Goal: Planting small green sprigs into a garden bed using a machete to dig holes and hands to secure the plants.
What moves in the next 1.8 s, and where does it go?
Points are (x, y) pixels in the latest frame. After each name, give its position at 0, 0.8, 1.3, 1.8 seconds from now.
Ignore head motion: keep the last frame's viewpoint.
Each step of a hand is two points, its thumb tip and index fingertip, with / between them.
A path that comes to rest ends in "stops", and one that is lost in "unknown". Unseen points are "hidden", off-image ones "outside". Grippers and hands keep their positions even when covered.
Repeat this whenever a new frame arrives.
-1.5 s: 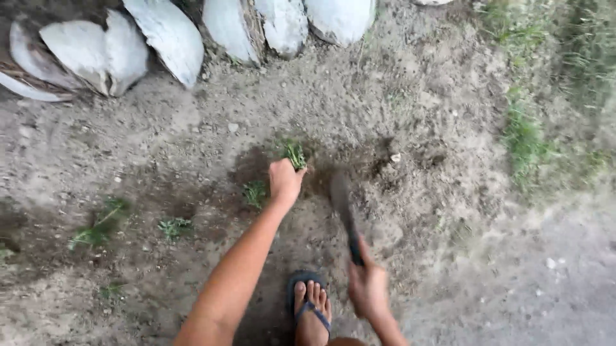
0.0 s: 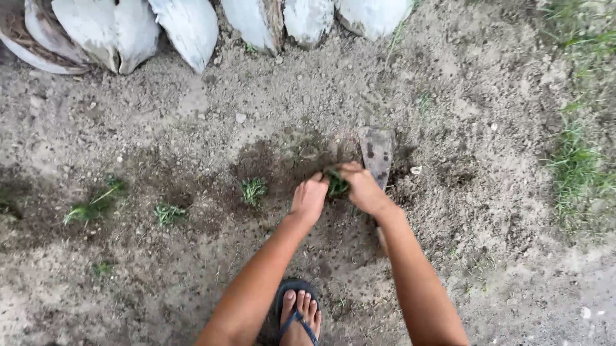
small green sprig: (335, 183) (342, 188) (345, 192) (345, 192)
left hand: (320, 198)/(323, 192) (329, 200)/(329, 186) (330, 215)/(336, 219) (320, 213)/(339, 208)
right hand: (356, 186)/(339, 183) (350, 200)/(351, 196) (346, 234)/(343, 208) (381, 252)/(383, 222)

